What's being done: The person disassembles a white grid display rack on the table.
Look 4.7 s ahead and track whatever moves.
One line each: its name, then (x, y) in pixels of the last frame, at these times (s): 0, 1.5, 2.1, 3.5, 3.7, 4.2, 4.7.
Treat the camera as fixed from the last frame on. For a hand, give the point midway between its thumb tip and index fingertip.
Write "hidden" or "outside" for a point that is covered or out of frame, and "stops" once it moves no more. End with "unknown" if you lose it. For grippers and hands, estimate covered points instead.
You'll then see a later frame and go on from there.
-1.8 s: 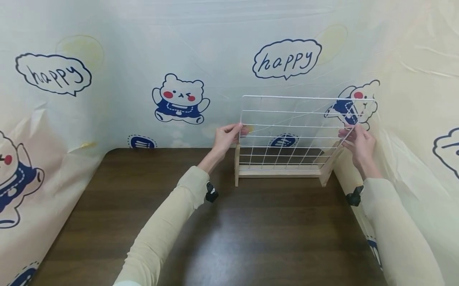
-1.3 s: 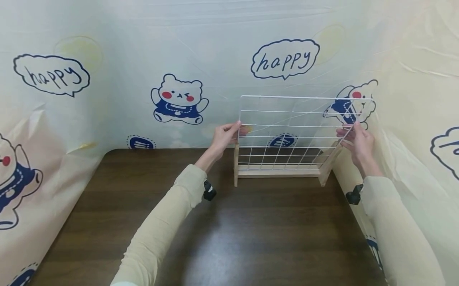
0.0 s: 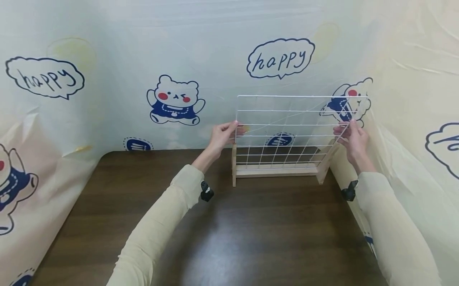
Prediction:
white wire grid panel: (288, 135) (288, 134) (289, 134) (288, 130) (289, 130) (289, 126) (289, 123)
left hand: (233, 123) (233, 120) (232, 120) (231, 116) (231, 116) (231, 112) (230, 109)
right hand: (340, 120) (342, 117) (342, 118) (342, 113) (342, 114) (344, 110) (346, 105)

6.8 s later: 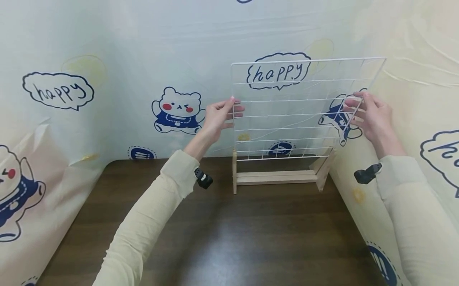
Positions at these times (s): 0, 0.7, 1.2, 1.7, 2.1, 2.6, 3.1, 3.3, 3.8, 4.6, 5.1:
white wire grid panel: (293, 115) (296, 108) (297, 104) (297, 101) (299, 100) (299, 99) (296, 100) (294, 99) (281, 101) (263, 102) (258, 111)
left hand: (230, 99) (231, 91) (230, 87) (230, 85) (232, 82) (232, 80) (229, 79) (227, 79) (213, 79) (192, 83) (184, 89)
right hand: (352, 92) (359, 83) (363, 78) (366, 74) (368, 73) (369, 73) (365, 74) (362, 75) (345, 79) (325, 87) (318, 98)

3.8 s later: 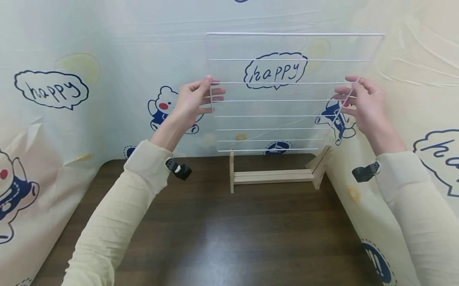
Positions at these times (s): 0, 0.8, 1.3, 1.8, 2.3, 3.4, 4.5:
white wire grid panel: (278, 101) (260, 102) (255, 111) (248, 121) (241, 134) (229, 165) (204, 179)
left hand: (209, 79) (188, 83) (180, 88) (178, 103) (174, 122) (163, 148) (143, 166)
right hand: (341, 79) (322, 88) (315, 98) (303, 113) (294, 124) (278, 149) (252, 166)

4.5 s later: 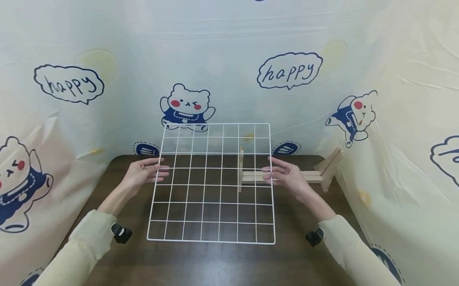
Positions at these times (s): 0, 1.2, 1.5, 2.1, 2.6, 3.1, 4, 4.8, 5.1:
white wire grid panel: (214, 177) (193, 185) (185, 185) (180, 190) (181, 194) (180, 194) (184, 194) stops
left hand: (154, 162) (137, 171) (130, 172) (125, 176) (126, 179) (127, 185) (128, 188) (131, 190) (130, 192)
right hand: (262, 165) (242, 173) (233, 173) (226, 182) (223, 191) (223, 192) (224, 193) stops

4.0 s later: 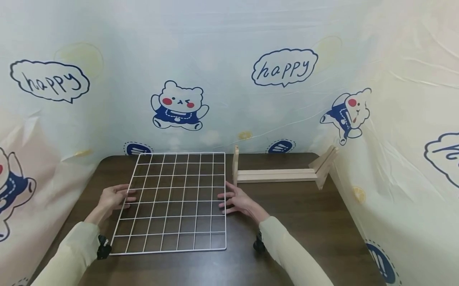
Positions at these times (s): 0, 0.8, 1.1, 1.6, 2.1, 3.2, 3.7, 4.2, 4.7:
right hand: (219, 193) (219, 196) (218, 196) (220, 196) (221, 194) (231, 186) unknown

